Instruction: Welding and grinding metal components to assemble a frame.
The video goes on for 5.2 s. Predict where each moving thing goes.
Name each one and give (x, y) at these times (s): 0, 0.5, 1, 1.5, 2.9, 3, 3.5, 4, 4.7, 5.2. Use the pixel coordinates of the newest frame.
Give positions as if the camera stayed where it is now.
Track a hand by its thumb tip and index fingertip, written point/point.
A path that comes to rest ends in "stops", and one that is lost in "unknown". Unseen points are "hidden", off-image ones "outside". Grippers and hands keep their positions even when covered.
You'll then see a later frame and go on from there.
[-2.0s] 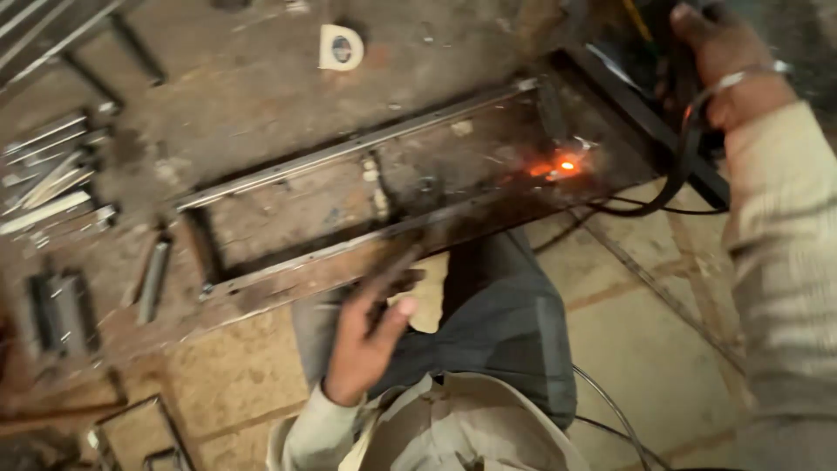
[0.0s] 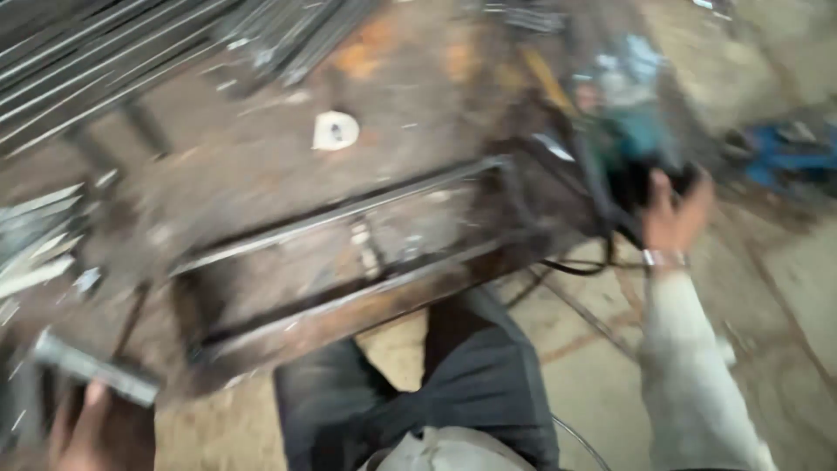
teal angle grinder: (630, 131) (664, 133) (800, 276) (671, 250) (457, 120) stops
short square steel tube with holes: (98, 369) (294, 294) (355, 245) (356, 241) (365, 268) (373, 248) (368, 200) (370, 201) (287, 271) (314, 262)
left hand: (106, 383)/(121, 365) (303, 301)/(295, 288) (378, 253)/(357, 252) (376, 253)/(354, 247) (358, 273)/(364, 258) (352, 278)/(349, 259) (354, 304)/(356, 282) (357, 305)/(360, 285) (325, 283)/(303, 278) (326, 270)/(308, 268)
right hand: (651, 175)/(688, 164) (644, 159)/(711, 119) (747, 152)/(753, 138) (716, 221)/(678, 202) (371, 274)/(371, 261) (374, 256)/(374, 247) (369, 202)/(369, 196) (369, 199)/(370, 195) (485, 133)/(514, 74) (455, 147)/(461, 50)

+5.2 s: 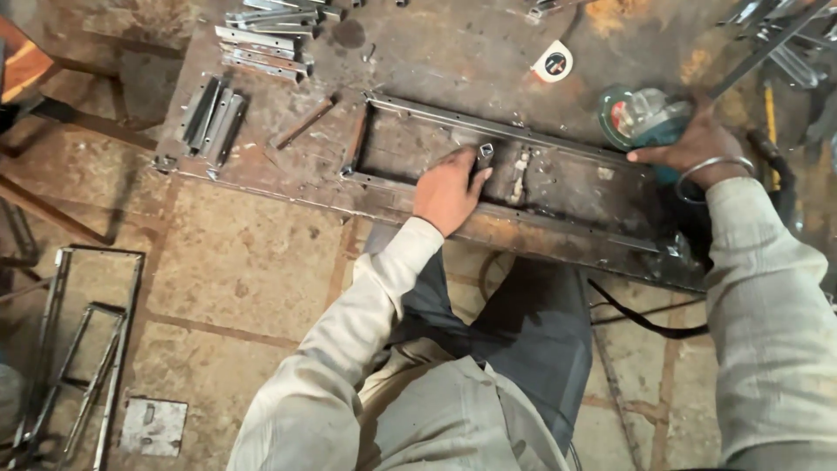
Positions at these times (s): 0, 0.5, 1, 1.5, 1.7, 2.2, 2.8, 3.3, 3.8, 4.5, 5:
teal angle grinder: (664, 137) (775, 255) (754, 250) (722, 241) (696, 183) (620, 194) (590, 187) (592, 181) (594, 156) (610, 188) (623, 141)
short square steel tube with holes: (483, 158) (492, 175) (493, 184) (506, 176) (506, 166) (511, 169) hidden hidden hidden hidden (510, 165)
left hand: (488, 171)/(472, 160) (496, 184)/(480, 172) (505, 191)/(486, 186) (514, 184)/(497, 174) (510, 180)/(493, 174) (508, 182)/(494, 174) (501, 184)/(500, 165) (497, 184)/(498, 159) (487, 172)/(490, 135) (507, 188)/(511, 161) (510, 173)/(505, 154)
right hand: (632, 161)/(699, 92) outside/(809, 227) unknown

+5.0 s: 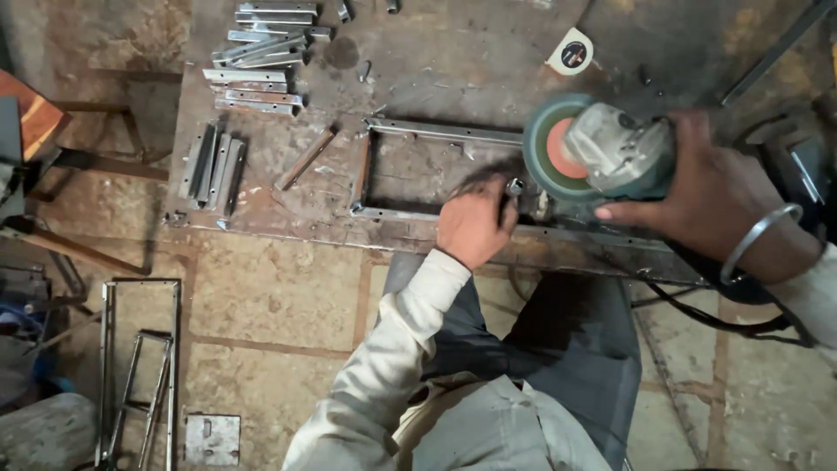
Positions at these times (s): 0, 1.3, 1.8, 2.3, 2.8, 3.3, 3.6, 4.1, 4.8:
teal angle grinder: (634, 160) (601, 154) (599, 147) (595, 150) (614, 139) (604, 144) (601, 153) (596, 146) (604, 160)
left hand: (514, 200)/(506, 180) (516, 206)/(515, 185) (519, 204)/(506, 192) (519, 201)/(511, 189) (516, 201)/(504, 191) (513, 204)/(509, 188) (512, 210)/(509, 186) (518, 206)/(504, 199) (518, 210)/(508, 195)
right hand: (605, 218)/(675, 113) (581, 213)/(633, 107) (578, 203)/(631, 98) (577, 210)/(627, 98) (590, 197)/(649, 89) (582, 204)/(641, 99) (582, 211)/(637, 102) (576, 201)/(629, 96) (583, 212)/(638, 111)

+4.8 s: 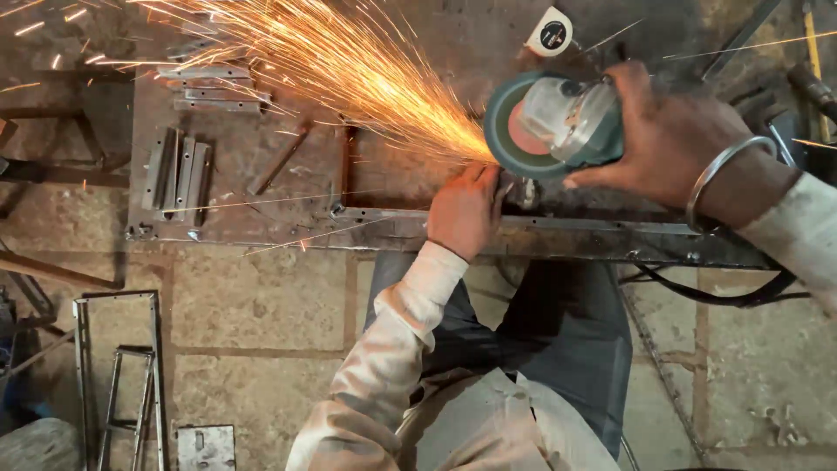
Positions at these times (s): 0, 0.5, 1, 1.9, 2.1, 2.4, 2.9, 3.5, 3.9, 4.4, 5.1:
teal angle grinder: (591, 128) (640, 120) (614, 163) (614, 167) (610, 171) (646, 156) (624, 200) (614, 205) (703, 223) (710, 288) (643, 234)
short square steel tube with holes: hidden (509, 168) hidden hidden hidden (502, 177) (500, 195) (499, 186) (498, 180) (515, 202) (520, 200)
left hand: (507, 188)/(495, 173) (502, 186)/(495, 168) (504, 187)/(494, 170) (496, 198)/(498, 174) (495, 200)/(497, 174) (496, 193)/(486, 178) (504, 200)/(495, 182) (496, 204)/(495, 181) (504, 197)/(487, 182) (523, 217)/(512, 204) (513, 215)/(502, 200)
right hand: (573, 186)/(623, 72) (609, 183)/(684, 73) (594, 223)/(642, 115) (594, 229)/(640, 125) (593, 234)/(634, 130) (617, 213)/(683, 109) (603, 260)/(655, 157) (594, 262)/(643, 161) (666, 237)/(716, 181) (679, 295)/(738, 243) (611, 279)/(690, 193)

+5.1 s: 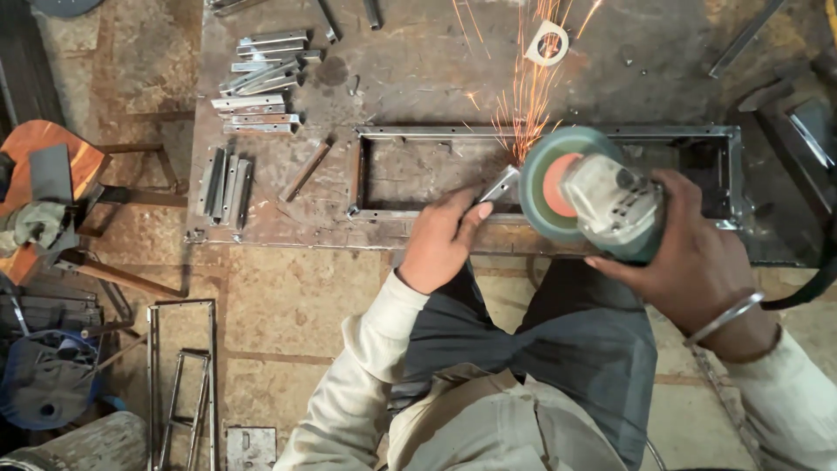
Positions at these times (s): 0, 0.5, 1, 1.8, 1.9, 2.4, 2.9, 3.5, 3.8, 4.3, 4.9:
teal angle grinder: (621, 216) (634, 215) (651, 220) (679, 234) (724, 228) outside hidden hidden hidden hidden hidden
short square steel tube with holes: (494, 192) (493, 204) (494, 211) (486, 239) (462, 226) (481, 193) (528, 201) (529, 188) (541, 150) (528, 152) (533, 146)
left hand: (487, 207)/(478, 194) (479, 200)/(489, 215) (480, 193)/(486, 221) (477, 229)/(475, 217) (450, 224)/(452, 232) (472, 192)/(476, 204) (524, 191)/(527, 177) (503, 185)/(513, 172) (470, 197)/(472, 183) (455, 211)/(461, 203) (458, 211)/(464, 204)
right hand: (592, 263)/(665, 170) (592, 268)/(663, 182) (596, 276)/(669, 190) (602, 301)/(656, 210) (631, 289)/(699, 216) (834, 247)/outside unknown

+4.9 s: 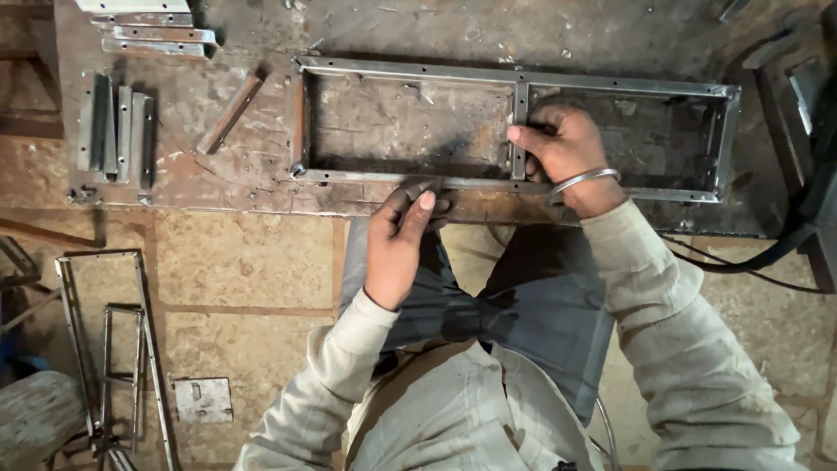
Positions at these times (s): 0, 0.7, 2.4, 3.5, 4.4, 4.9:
short square steel tube with holes: (519, 131) (516, 131) (460, 172) hidden (539, 155) (526, 143)
left hand: (428, 199)/(435, 189) (439, 204)/(446, 193) (479, 188)/(466, 178) outside (553, 181)/(524, 169) (543, 163)/(518, 147)
right hand: (510, 132)/(518, 138) (511, 134)/(516, 140) (763, 292)/(774, 284) (593, 277)/(618, 253) (576, 289)/(600, 264) (565, 289)/(588, 262)

